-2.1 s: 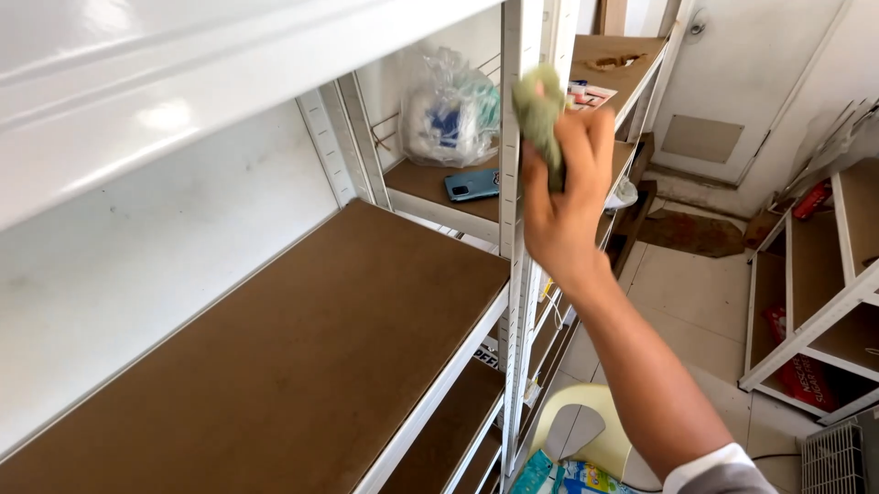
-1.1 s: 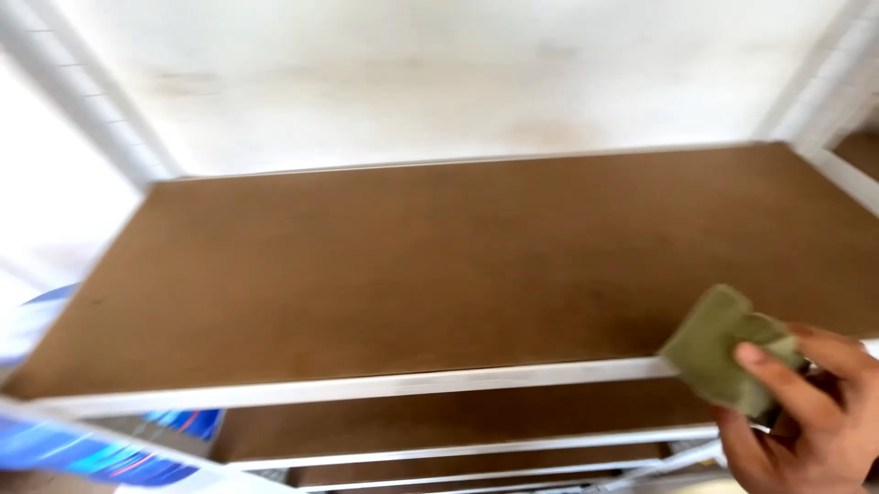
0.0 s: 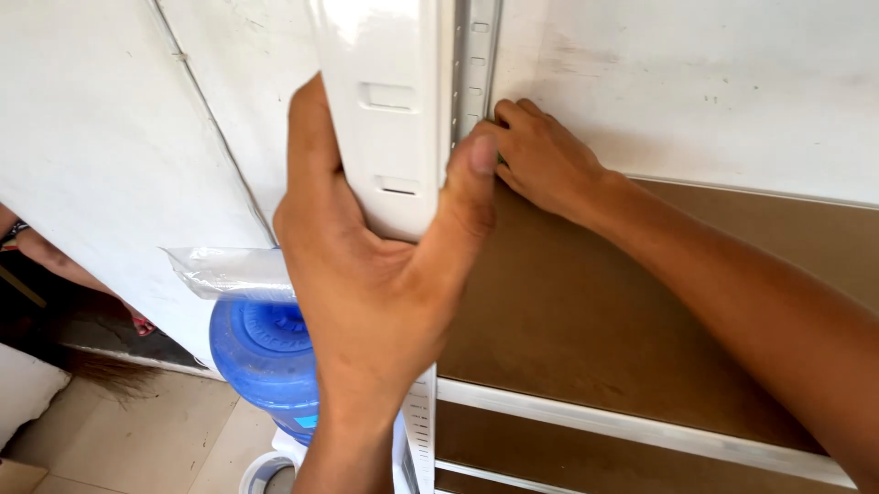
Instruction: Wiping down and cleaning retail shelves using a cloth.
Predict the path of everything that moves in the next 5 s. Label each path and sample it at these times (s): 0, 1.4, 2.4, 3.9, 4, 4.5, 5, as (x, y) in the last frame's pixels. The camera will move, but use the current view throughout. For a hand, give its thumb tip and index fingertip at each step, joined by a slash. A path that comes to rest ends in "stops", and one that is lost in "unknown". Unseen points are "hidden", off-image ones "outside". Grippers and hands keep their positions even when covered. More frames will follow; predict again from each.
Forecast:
green cleaning pad: hidden (481, 254) (467, 315) (517, 157) (514, 159) (495, 264) (480, 349)
left hand: (488, 136)/(403, 89) (477, 129)/(399, 64) (479, 119)/(413, 80) (498, 158)/(424, 80) (493, 160)/(418, 78) (483, 144)/(438, 112) (464, 144)/(426, 113)
right hand: (492, 167)/(479, 138) (460, 268)/(437, 229) (458, 335)/(433, 287) (493, 158)/(485, 127) (489, 171)/(479, 146) (470, 277)/(443, 241) (480, 378)/(453, 333)

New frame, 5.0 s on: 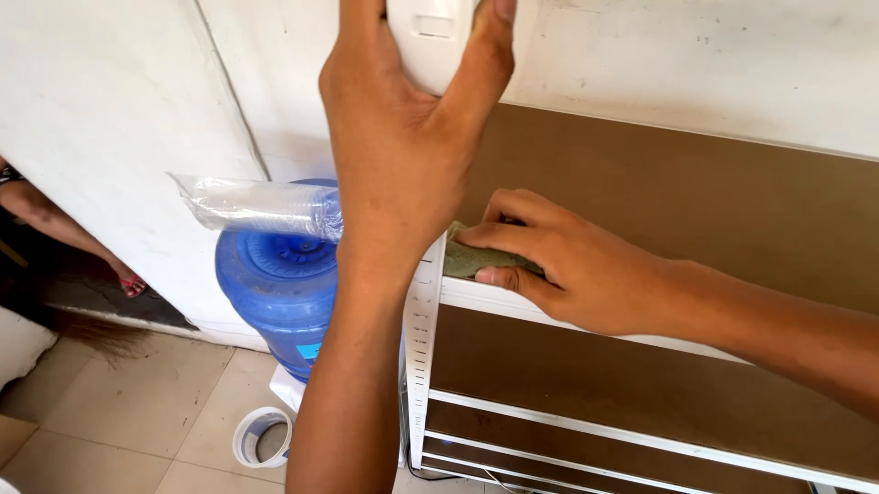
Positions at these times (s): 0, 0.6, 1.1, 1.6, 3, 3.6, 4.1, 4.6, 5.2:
green cleaning pad: (483, 258) (536, 110) (510, 137) (530, 129) (553, 201) (537, 139) (534, 132) (537, 269) (475, 256)
left hand: (491, 19)/outside (506, 19)/outside (486, 52)/outside (489, 50)/(448, 1) (505, 45)/outside (465, 136)/(443, 106) (401, 255)/(386, 237) (403, 279)/(389, 263) (475, 67)/(449, 19)
right hand: (483, 281)/(459, 246) (526, 126)/(521, 90) (513, 142)/(505, 117) (519, 134)/(516, 108) (559, 206)/(527, 169) (540, 142)/(535, 116) (529, 143)/(522, 116) (533, 271)/(495, 243) (475, 272)/(451, 242)

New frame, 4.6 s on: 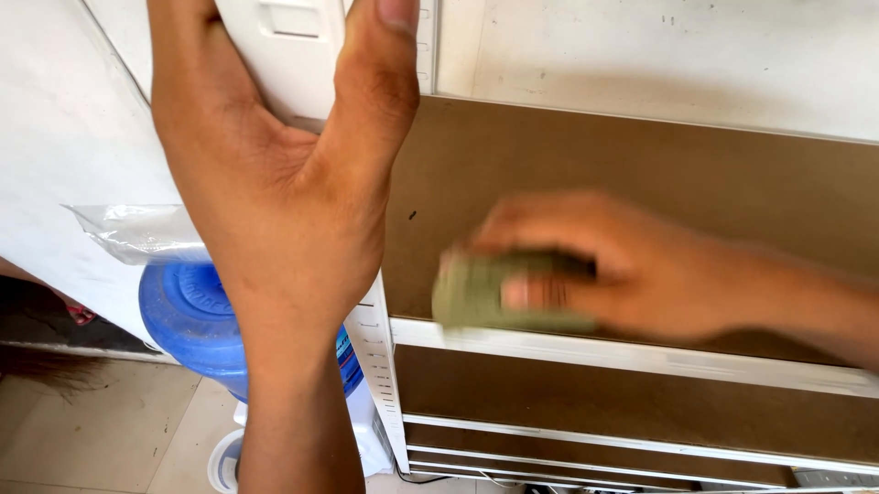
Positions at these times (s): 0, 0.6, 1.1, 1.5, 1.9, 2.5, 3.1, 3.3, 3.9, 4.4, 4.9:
green cleaning pad: (501, 291) (432, 279) (534, 98) (502, 104) (549, 149) (618, 190) (558, 104) (548, 133) (589, 234) (538, 173) (591, 339)
left hand: (359, 300)/(341, 283) (396, 59)/outside (426, 69)/outside (463, 115)/(432, 56) (533, 150)/(516, 77) (619, 199)/(618, 129) (531, 116)/(561, 73) (538, 128)/(564, 97) (531, 245)/(593, 210) (521, 182)/(547, 139) (521, 337)/(604, 297)
right hand: (497, 296)/(453, 262) (432, 297)/(403, 263) (534, 108)/(515, 61) (503, 113)/(495, 86) (549, 160)/(522, 127) (615, 122)/(591, 88) (684, 157)/(678, 152) (697, 149)/(692, 147) (677, 170)/(682, 167) (632, 209)/(613, 152) (621, 214)/(600, 165)

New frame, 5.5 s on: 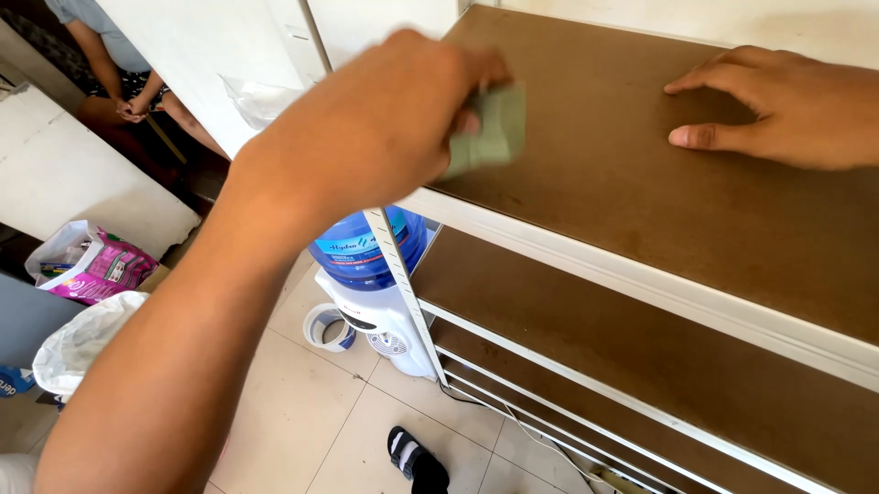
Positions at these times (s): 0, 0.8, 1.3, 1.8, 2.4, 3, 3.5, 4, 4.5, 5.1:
green cleaning pad: (488, 130) (619, 251) (639, 3) (656, 15) (680, 211) outside (604, 138) (528, 71) (661, 249) (733, 14)
left hand: (431, 142)/(491, 99) (573, 235)/(625, 201) (613, 25)/outside (649, 19)/outside (622, 200)/(706, 189) outside (562, 135)/(618, 112) (512, 89)/(551, 40) (569, 281)/(657, 222) (677, 38)/outside
right hand: (676, 140)/(679, 89) (663, 142)/(678, 87) (706, 159)/(739, 83) (721, 147)/(752, 78) (722, 147)/(748, 83) (722, 144)/(749, 85) (718, 147)/(742, 84) (718, 143)/(739, 81) (715, 143)/(740, 82) (804, 154)/(810, 114)

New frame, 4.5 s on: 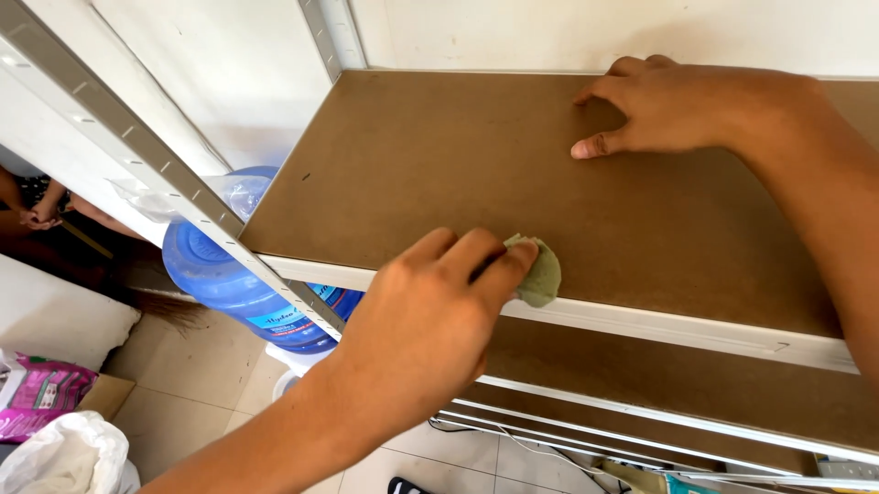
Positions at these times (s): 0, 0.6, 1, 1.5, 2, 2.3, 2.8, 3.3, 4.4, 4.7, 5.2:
green cleaning pad: (533, 272) (557, 57) (551, 91) (572, 132) (586, 296) (541, 74) (554, 221) (441, 219) (684, 294) (563, 39) (575, 73)
left hand: (469, 316)/(523, 250) (522, 82)/(563, 19) (537, 89)/(562, 51) (536, 142)/(570, 114) (524, 298)/(585, 261) (515, 94)/(548, 50) (511, 228)/(556, 197) (375, 257)/(442, 191) (598, 291)/(657, 230) (545, 69)/outside (559, 95)/(577, 54)
right hand: (579, 159)/(590, 102) (646, 156)/(646, 120) (649, 162)/(646, 119) (643, 159)/(648, 121) (643, 154)/(651, 118) (648, 150)/(650, 117) (644, 147)/(647, 117) (641, 144)/(649, 108) (636, 144)/(641, 112) stops

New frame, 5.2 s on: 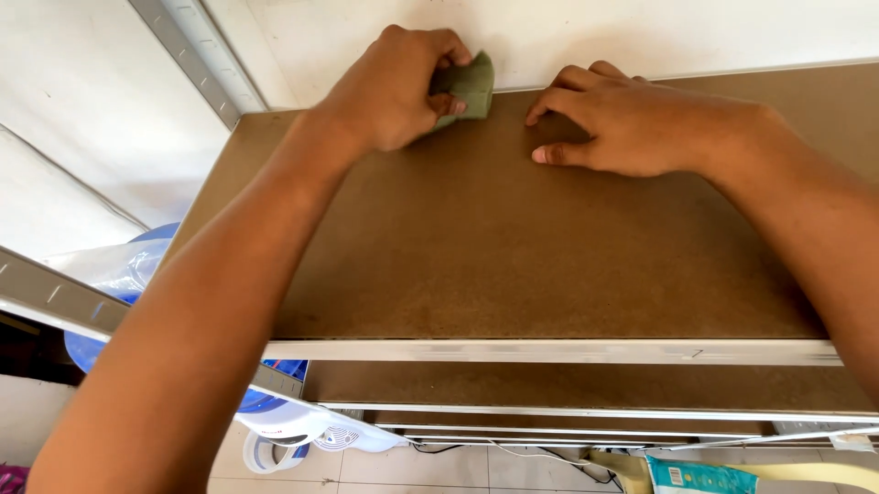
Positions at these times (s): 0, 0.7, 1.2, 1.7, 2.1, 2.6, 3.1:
green cleaning pad: (466, 89) (489, 239) (464, 244) (432, 97) (446, 238) (485, 215) (518, 68)
left hand: (454, 112)/(464, 70) (439, 257)/(482, 215) (414, 260)/(461, 199) (413, 113)/(422, 77) (416, 253)/(435, 224) (464, 253)/(456, 189) (498, 112)/(486, 34)
right hand: (536, 159)/(540, 123) (524, 161)/(521, 113) (526, 158)/(523, 110) (534, 158)/(527, 111) (528, 159)/(524, 111) (483, 228)/(414, 136) (521, 99)/(502, 26)

